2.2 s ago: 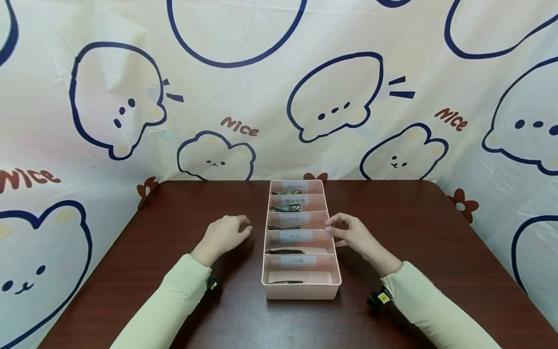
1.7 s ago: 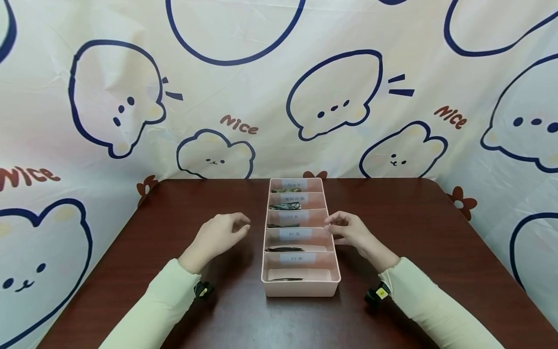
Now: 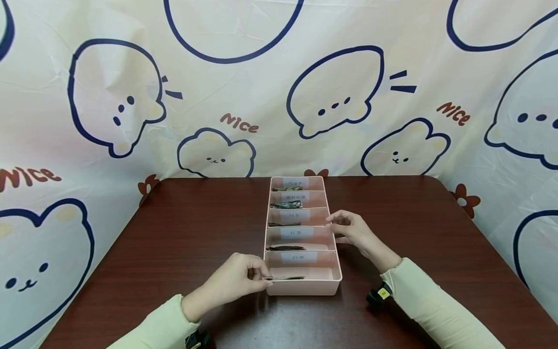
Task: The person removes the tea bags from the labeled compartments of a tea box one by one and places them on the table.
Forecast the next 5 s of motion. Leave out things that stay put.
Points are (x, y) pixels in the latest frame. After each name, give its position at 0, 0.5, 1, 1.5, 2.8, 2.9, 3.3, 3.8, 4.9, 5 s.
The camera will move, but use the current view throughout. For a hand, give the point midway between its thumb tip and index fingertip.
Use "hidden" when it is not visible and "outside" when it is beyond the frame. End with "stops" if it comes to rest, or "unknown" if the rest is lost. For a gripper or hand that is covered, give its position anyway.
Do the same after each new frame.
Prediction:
white and dark green tea bag packet: (286, 278) (284, 259) (249, 163) (249, 188) (257, 209) stops
left hand: (266, 284) (261, 254) (229, 157) (233, 182) (244, 204) (244, 204) (244, 205) (244, 203) (263, 223) (265, 230)

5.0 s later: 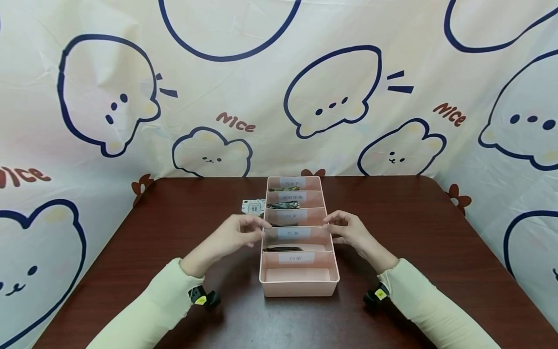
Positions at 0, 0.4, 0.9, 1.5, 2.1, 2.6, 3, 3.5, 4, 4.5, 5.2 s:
red and black tea bag packet: hidden hidden hidden (287, 247) (287, 246) (282, 235) (274, 208) (234, 179) (221, 193) (217, 206) (217, 210)
left hand: (262, 231) (265, 249) (265, 252) (267, 252) (267, 249) (267, 230) (260, 193) (224, 161) (210, 177) (208, 190) (209, 198)

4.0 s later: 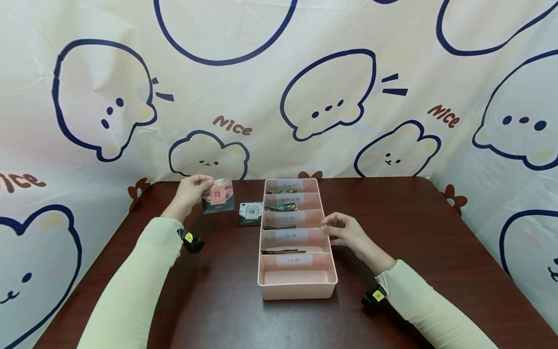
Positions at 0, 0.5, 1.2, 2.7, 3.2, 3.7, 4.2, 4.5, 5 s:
red and black tea bag packet: (218, 196) (215, 208) (215, 213) (223, 215) stops
left hand: (207, 180) (205, 193) (206, 201) (211, 208) (212, 210) (212, 210) (212, 192) (218, 188) (240, 209)

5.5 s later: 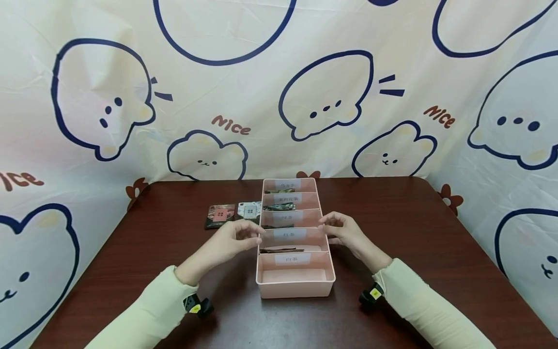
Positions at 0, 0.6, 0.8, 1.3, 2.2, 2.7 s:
red and black tea bag packet: hidden hidden (280, 250) (279, 248) (278, 241) (238, 196)
left hand: (257, 237) (260, 252) (260, 253) (260, 254) (258, 239) (224, 182)

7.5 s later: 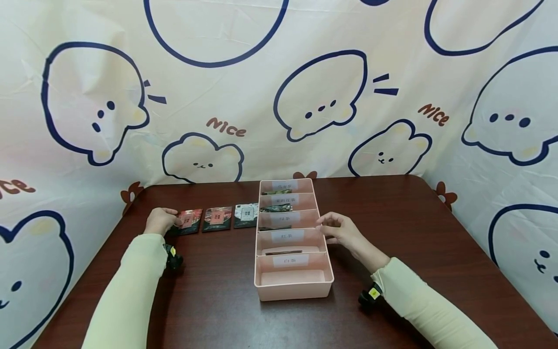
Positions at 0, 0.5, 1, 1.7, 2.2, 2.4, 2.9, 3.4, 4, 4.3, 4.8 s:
red and black tea bag packet: (283, 252) (283, 252) (283, 252) (283, 252) (283, 252) (283, 252) (283, 252) (282, 251) (281, 252) (280, 249) (252, 203)
left hand: (295, 177) (296, 175) (175, 200) (240, 218) (256, 245) (258, 250) (261, 255) (261, 256) (260, 256) (260, 251) (229, 198)

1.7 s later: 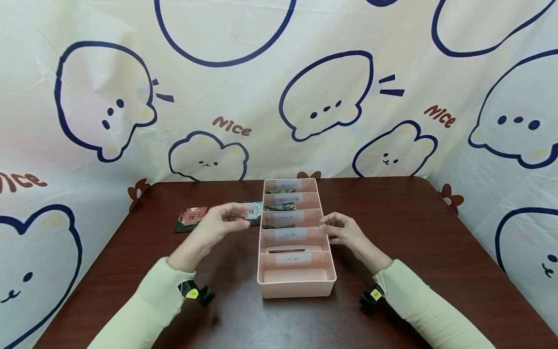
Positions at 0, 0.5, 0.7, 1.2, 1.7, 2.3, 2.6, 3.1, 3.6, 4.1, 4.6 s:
red and black tea bag packet: (286, 250) (286, 250) (286, 250) (286, 250) (286, 250) (285, 251) (283, 248) (257, 201) (241, 213) (242, 234) (243, 239)
left hand: (244, 216) (260, 243) (262, 248) (265, 253) (264, 254) (263, 254) (263, 249) (234, 195) (221, 206) (225, 224) (227, 230)

